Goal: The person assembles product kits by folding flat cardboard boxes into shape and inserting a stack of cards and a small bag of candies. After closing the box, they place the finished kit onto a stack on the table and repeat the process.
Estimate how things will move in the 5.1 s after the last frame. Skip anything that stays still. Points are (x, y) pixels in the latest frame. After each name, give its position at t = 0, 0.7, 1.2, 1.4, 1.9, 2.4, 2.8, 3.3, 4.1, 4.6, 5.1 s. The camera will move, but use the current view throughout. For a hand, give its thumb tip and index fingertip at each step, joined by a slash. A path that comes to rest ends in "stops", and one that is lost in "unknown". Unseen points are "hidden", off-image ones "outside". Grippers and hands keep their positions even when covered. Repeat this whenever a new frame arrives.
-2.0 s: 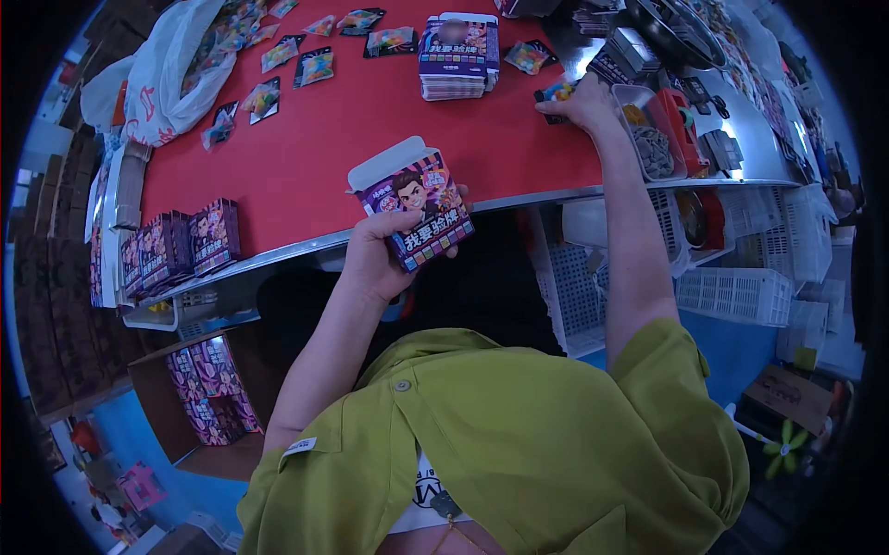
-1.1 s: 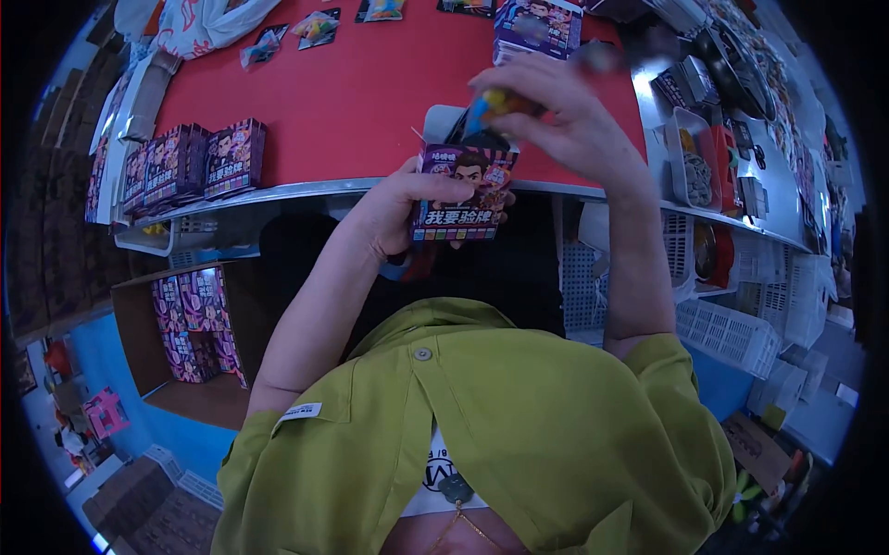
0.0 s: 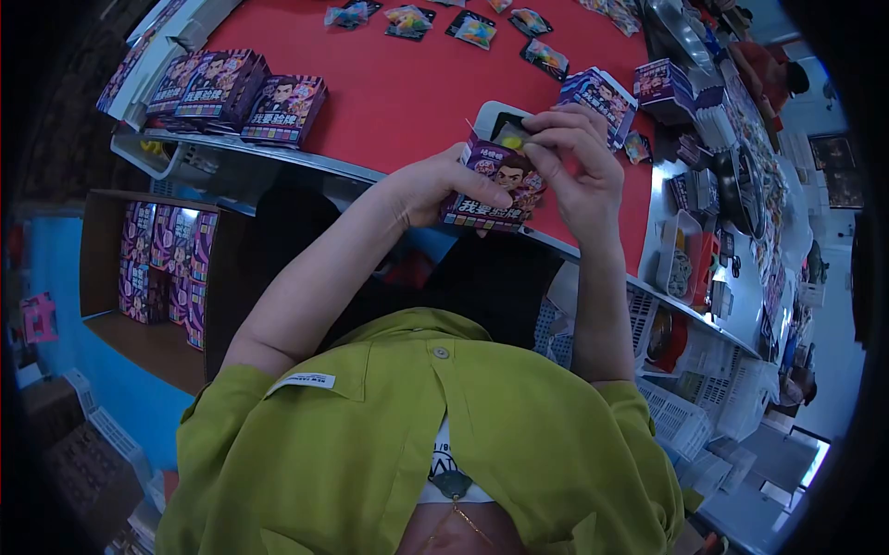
purple printed cardboard box: (497, 183) (495, 172) (495, 161) (500, 163) (508, 166) (512, 168) (512, 165) (511, 173) (459, 109) (281, 98) (283, 95)
left hand: (510, 202)/(524, 170) (504, 200)/(524, 152) (478, 134)/(492, 125) (489, 119)/(504, 123) (493, 135)/(508, 134) (500, 152)/(517, 136) (499, 139)/(512, 128) (503, 166)/(508, 150) (455, 121)/(455, 72) (282, 140)/(257, 129) (420, 183)/(394, 132)
right hand: (537, 144)/(541, 136) (529, 170)/(530, 151) (521, 179)/(524, 159) (535, 176)/(529, 154) (537, 180)/(539, 158) (552, 167)/(569, 134) (553, 163)/(551, 134) (529, 177)/(533, 161) (477, 89)/(469, 81) (317, 65)/(329, 60) (587, 85)/(604, 82)

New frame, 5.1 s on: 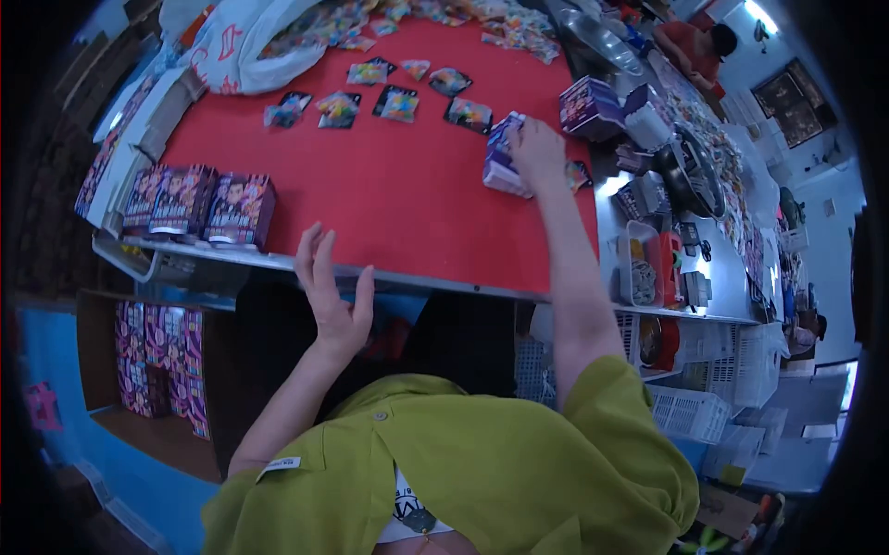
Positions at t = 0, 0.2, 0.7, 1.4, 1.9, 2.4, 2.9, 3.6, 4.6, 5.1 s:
purple printed cardboard box: (511, 148) (530, 141) (429, 249) (421, 257) (419, 277) (430, 270) (431, 249) (426, 261) (443, 268) (418, 246)
left hand: (365, 270)/(332, 232) (395, 257)/(371, 207) (408, 261)/(432, 213) (403, 220)/(401, 210) (405, 228)/(407, 221) (409, 226)/(415, 219) (411, 223)/(424, 220) (421, 245)/(426, 233) (397, 223)/(436, 243) (413, 243)/(430, 219)
right hand: (509, 131)/(527, 122) (518, 127)/(536, 110) (403, 216)/(408, 184) (452, 239)/(446, 222) (467, 239)/(457, 228) (450, 283)/(450, 255) (461, 252)/(455, 227) (453, 257)/(449, 240) (472, 276)/(478, 261) (559, 170)/(587, 155)

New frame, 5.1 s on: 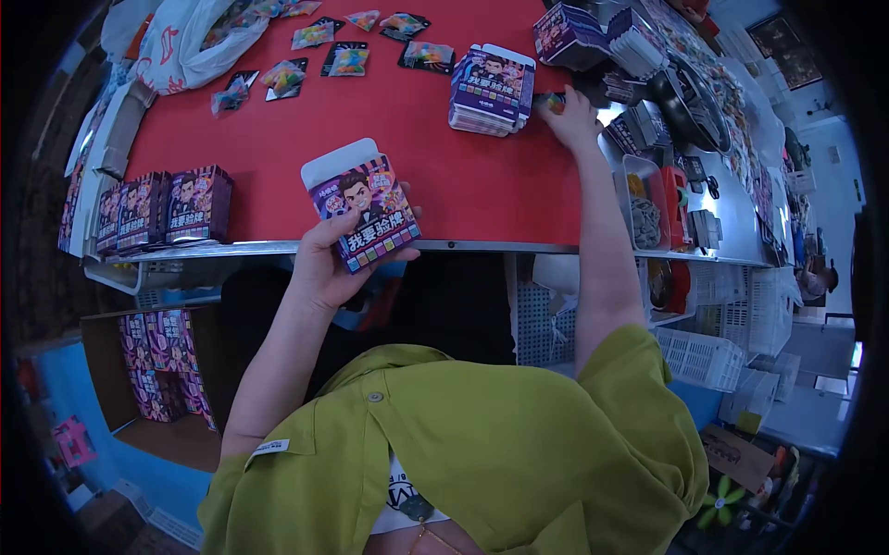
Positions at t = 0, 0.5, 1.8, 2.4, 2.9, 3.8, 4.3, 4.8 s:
purple printed cardboard box: (364, 211) (372, 216) (401, 230) (365, 237) (371, 205) (353, 214) (354, 224) (348, 224)
candy bag with black cards: (551, 103) (556, 108) (564, 96) (365, 169) hidden hidden hidden hidden
left hand: (356, 209)/(383, 176) (367, 209)/(389, 186) (403, 223)/(422, 207) (371, 243)/(394, 211) (379, 224)/(377, 180) (322, 199)/(337, 180) (340, 219)/(339, 204) (335, 226)/(336, 205)
right hand: (539, 104)/(569, 85) (541, 103)/(584, 100) (562, 85)/(575, 68) (371, 174)/(342, 140) (392, 203)/(371, 181) (393, 197)/(385, 171) (386, 218)/(379, 204) (386, 213)/(375, 200)

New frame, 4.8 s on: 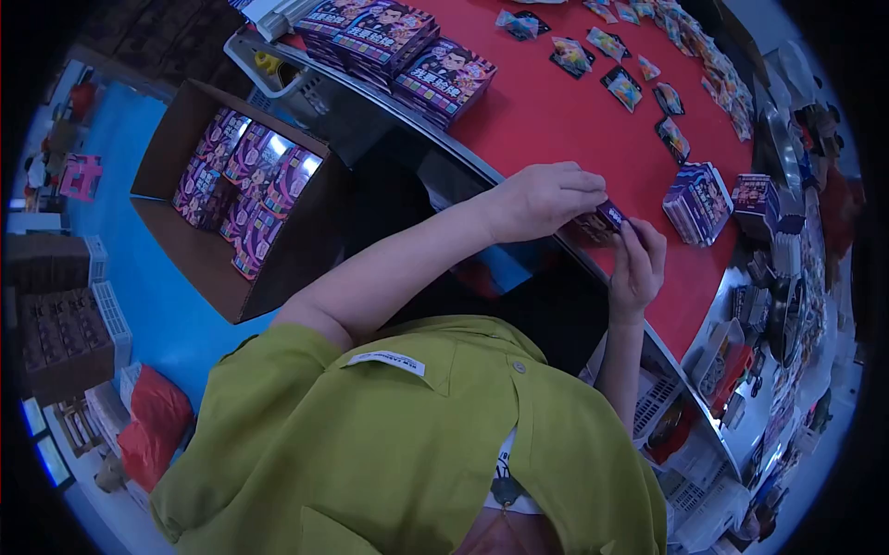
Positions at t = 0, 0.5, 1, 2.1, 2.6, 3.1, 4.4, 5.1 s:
purple printed cardboard box: (599, 222) (484, 76) (446, 69) stops
purple printed cardboard box: (704, 198) (704, 198) (704, 198) (592, 233) (592, 221) (584, 240) (602, 212) (598, 217)
left hand: (583, 212)/(602, 201) (452, 131)/(424, 104) (435, 135)/(408, 103) (604, 261)/(621, 234) (595, 204)/(585, 185) (584, 183)/(580, 183) (609, 180)/(627, 179) (608, 203)/(616, 191)
right hand: (615, 235)/(622, 222) (533, 57)/(526, 58) (654, 125)/(661, 116) (610, 200)/(619, 199) (619, 220)/(606, 210) (635, 232)/(633, 211) (645, 226)/(642, 204) (621, 225)/(628, 206)

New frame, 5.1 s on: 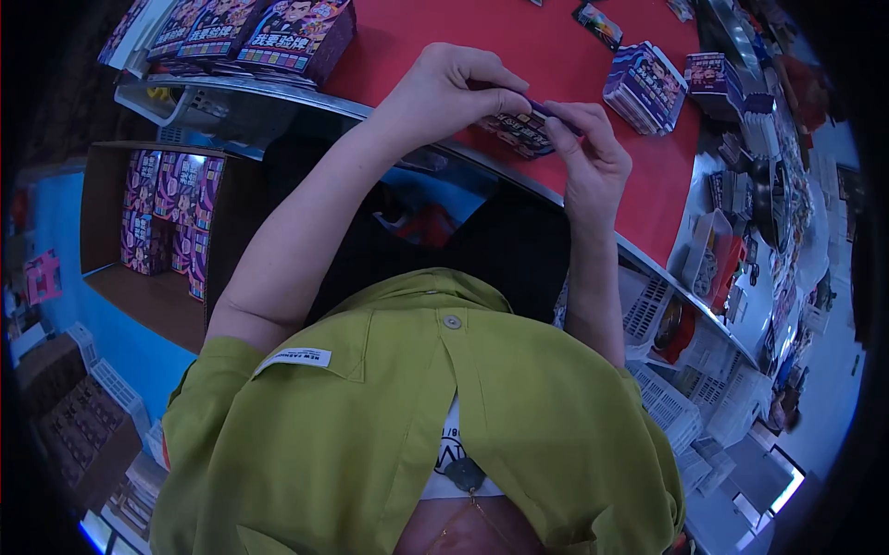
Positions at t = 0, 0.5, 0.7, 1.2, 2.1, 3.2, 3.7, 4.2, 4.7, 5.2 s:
purple printed cardboard box: (525, 128) (519, 124) (540, 101) (451, 43) (421, 82) (488, 103) (496, 87) (499, 93) (496, 101) (480, 93)
candy bag with black cards: outside outside outside outside (490, 116) hidden hidden hidden hidden hidden
left hand: (521, 109)/(529, 92) (510, 98)/(525, 86) (481, 67)/(454, 42) (454, 35)/(473, 29) (448, 91)/(448, 81) (487, 137)/(508, 104) (493, 83)/(497, 50) (468, 63)/(486, 45) (492, 81)/(493, 74) (466, 85)/(454, 37)
right hand: (546, 131)/(549, 106) (536, 141)/(540, 113) (554, 127)/(562, 108) outside (486, 114)/(499, 69) (515, 56)/(519, 31) (519, 99)/(519, 65) (532, 103)/(537, 76) (529, 101)/(533, 91) (525, 90)/(527, 73)

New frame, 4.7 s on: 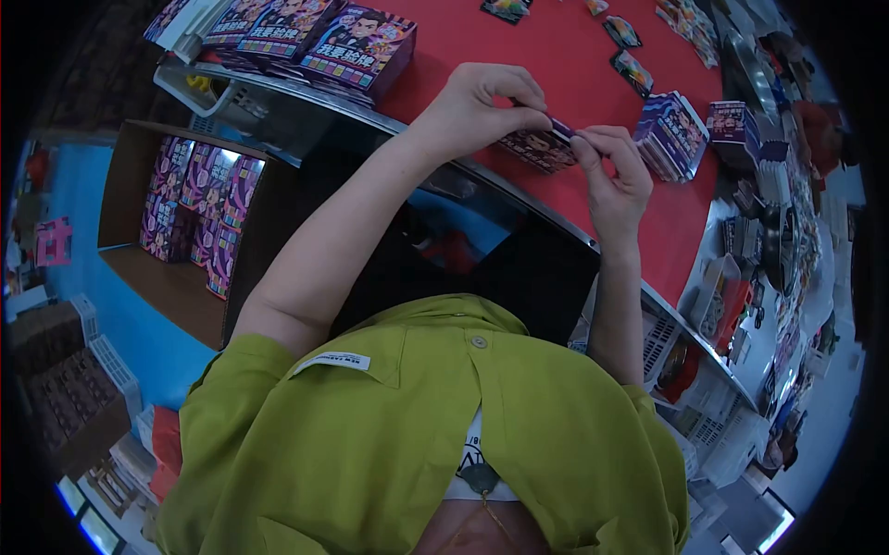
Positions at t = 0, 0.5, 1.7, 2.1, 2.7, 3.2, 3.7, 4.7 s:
purple printed cardboard box: (543, 143) (528, 133) (354, 40) stops
purple printed cardboard box: (676, 132) (676, 132) (676, 132) (669, 130) (594, 164) (538, 154) (543, 166) (571, 164)
left hand: (542, 124)/(544, 118) (516, 125)/(509, 77) (387, 70)/(420, 52) (490, 107)/(519, 92) (574, 186)/(598, 133) (547, 148)/(542, 129) (518, 110)/(527, 104) (552, 123)/(566, 122)
right hand: (572, 146)/(577, 138) (570, 136)/(573, 120) outside (670, 108)/(684, 105) (593, 100)/(608, 79) (580, 151)/(589, 145) (588, 158)/(588, 123) (575, 188)/(586, 154)

